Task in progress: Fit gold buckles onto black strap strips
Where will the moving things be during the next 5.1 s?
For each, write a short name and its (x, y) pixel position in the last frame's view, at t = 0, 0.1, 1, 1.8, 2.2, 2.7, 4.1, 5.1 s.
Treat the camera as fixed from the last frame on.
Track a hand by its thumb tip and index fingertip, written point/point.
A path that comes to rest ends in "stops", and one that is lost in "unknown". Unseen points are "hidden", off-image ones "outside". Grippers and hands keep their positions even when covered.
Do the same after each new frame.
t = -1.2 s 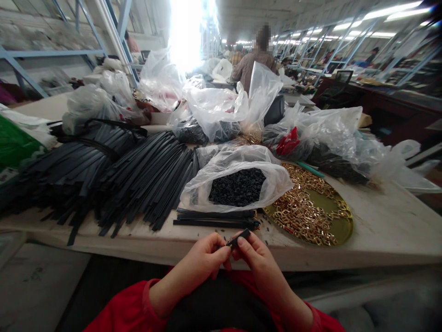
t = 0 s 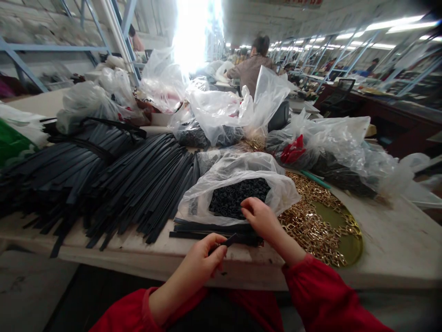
black strap strip: (224, 244) (224, 243) (214, 242) (219, 243) (220, 248) (219, 248) (220, 263) (220, 283)
gold buckle: hidden hidden (221, 256) (226, 259) hidden hidden hidden (229, 274)
small black keeper loop: hidden hidden (227, 236) (230, 248) (227, 249) (227, 251) (228, 260) (226, 266)
left hand: (227, 249)/(229, 249) (226, 248)/(228, 248) (222, 238)/(222, 243) (227, 245)/(227, 244) (223, 252)/(224, 249) (222, 251)/(224, 251) (223, 270)/(231, 258) (223, 276)/(220, 274)
right hand: (243, 211)/(240, 212) (243, 210)/(239, 208) (231, 241)/(231, 230) (228, 251)/(220, 238) (226, 253)/(217, 241) (227, 254)/(229, 253) (231, 261)/(230, 256) (229, 280)/(234, 278)

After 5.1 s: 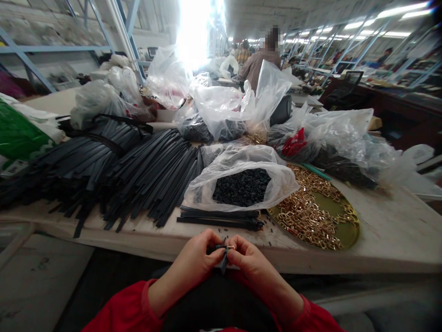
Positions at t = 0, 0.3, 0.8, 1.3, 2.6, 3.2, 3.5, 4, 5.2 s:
black strap strip: (222, 255) (222, 244) (225, 242) (228, 259) (230, 265) (231, 264) (236, 266) (237, 270) (215, 217)
gold buckle: (230, 247) (236, 235) (231, 236) hidden hidden hidden hidden hidden hidden
small black keeper loop: (228, 241) (227, 243) (228, 243) (229, 258) (231, 263) hidden hidden hidden hidden
left hand: (225, 249)/(223, 248) (228, 246)/(229, 244) (230, 244)/(231, 243) (230, 263)/(232, 257) (227, 263)/(228, 272) (225, 270)/(229, 281) (231, 269)/(231, 283) (234, 275)/(235, 285) (176, 183)/(173, 183)
right hand: (230, 250)/(234, 251) (232, 236)/(236, 235) (231, 235)/(233, 240) (234, 258)/(237, 268) (238, 262)/(228, 247) (240, 269)/(225, 252) (243, 273)/(227, 256) (243, 273)/(230, 255) (241, 224)/(244, 209)

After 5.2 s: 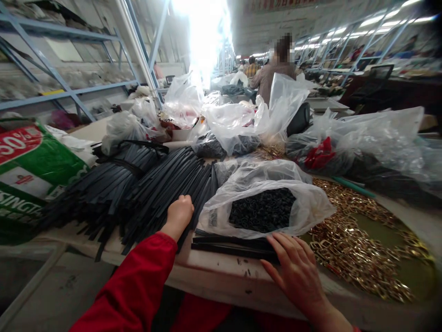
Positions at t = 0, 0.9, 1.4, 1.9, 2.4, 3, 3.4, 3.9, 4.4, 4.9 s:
black strap strip: (188, 219) (204, 321) (231, 291) (228, 271) (243, 242) (245, 261) (242, 264) (240, 264) stops
small black keeper loop: hidden hidden hidden hidden (263, 220) (268, 248) (264, 253) (249, 267) (247, 265) (245, 265)
left hand: (191, 204)/(188, 203) (234, 318)/(236, 317) (253, 273)/(256, 271) (243, 251)/(246, 248) (240, 247)/(241, 255) (242, 268)/(244, 280) (239, 269)/(248, 275) (247, 268)/(245, 277) (242, 269)/(239, 279) (240, 268)/(239, 278)
right hand: (265, 258)/(268, 239) (269, 254)/(255, 260) (263, 236)/(257, 231) (265, 206)/(263, 203) (265, 219)/(267, 218) (273, 248)/(264, 241) (269, 245)/(263, 257) (248, 266)/(250, 269) (248, 269)/(250, 271) (246, 269)/(249, 272)

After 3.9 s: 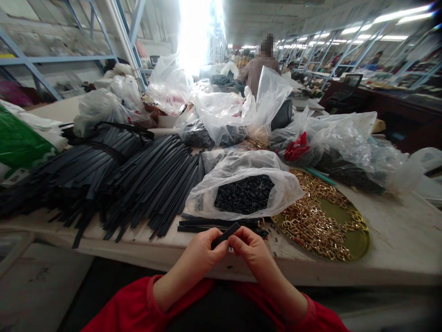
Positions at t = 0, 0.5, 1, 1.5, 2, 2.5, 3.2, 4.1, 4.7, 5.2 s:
black strap strip: (222, 238) (221, 239) (221, 239) (220, 241) (221, 242) (225, 250) (237, 240) (234, 241) (223, 240) (230, 246)
small black keeper loop: (230, 239) (229, 238) (227, 239) (226, 243) (231, 237) (229, 249) hidden hidden hidden hidden
gold buckle: hidden hidden hidden hidden hidden hidden hidden hidden (233, 250) (242, 240)
left hand: (229, 240)/(226, 248) (225, 242)/(221, 251) (223, 242)/(221, 251) (223, 244)/(223, 251) (219, 245)/(220, 255) (221, 251)/(219, 268) (229, 248)/(230, 229) (232, 246)/(231, 258) (231, 247)/(227, 256) (230, 250)/(230, 262)
right hand: (229, 238)/(231, 241) (229, 241)/(231, 244) (228, 242)/(230, 245) (227, 247)/(229, 251) (233, 239)/(233, 244) (233, 247)/(234, 247) (231, 242)/(237, 223) (288, 215)/(287, 219) (236, 255)/(235, 264) (244, 240)/(244, 237)

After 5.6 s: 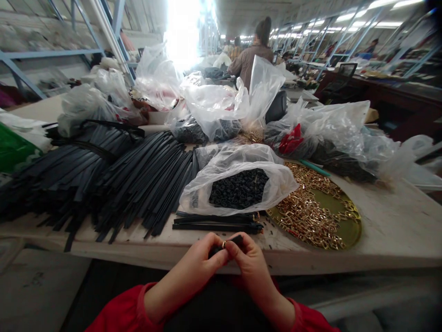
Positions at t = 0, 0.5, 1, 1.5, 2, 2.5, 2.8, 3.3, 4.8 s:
black strap strip: (228, 244) (228, 246) (230, 244) (230, 246) (220, 239) (219, 226) (219, 227) (217, 234) (216, 247)
small black keeper loop: hidden hidden hidden hidden hidden hidden (240, 195) (231, 223) (227, 239)
left hand: (230, 251)/(229, 253) (229, 252)/(224, 256) (231, 254)/(226, 256) (230, 250)/(224, 257) (226, 245)/(224, 237) (223, 229)/(225, 233) (223, 229)/(225, 233) (220, 234)/(225, 237) (219, 249)/(224, 259)
right hand: (228, 242)/(230, 248) (232, 239)/(231, 250) (236, 237)/(234, 250) (230, 246)/(231, 247) (231, 233)/(227, 244) (244, 199)/(242, 197) (240, 199)/(239, 197) (229, 231)/(232, 224) (230, 238)/(227, 236)

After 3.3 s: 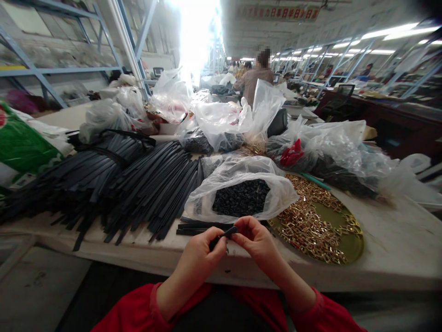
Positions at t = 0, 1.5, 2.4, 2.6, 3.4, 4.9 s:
black strap strip: (221, 238) (220, 251) (219, 257) (220, 259) (222, 260) (225, 265)
gold buckle: (227, 250) hidden hidden hidden hidden (241, 254)
small black keeper loop: (234, 229) (230, 243) (228, 250) (228, 255) (228, 257) (229, 265)
left hand: (224, 238)/(228, 241) (223, 253)/(227, 262) (219, 260)/(219, 272) (219, 262)/(218, 274) (226, 264)/(231, 264) (229, 270)/(226, 268)
right hand: (232, 236)/(235, 230) (233, 242)/(230, 241) (231, 254)/(230, 252) (232, 257)/(236, 256) (233, 258)/(232, 255) (232, 256)/(238, 253)

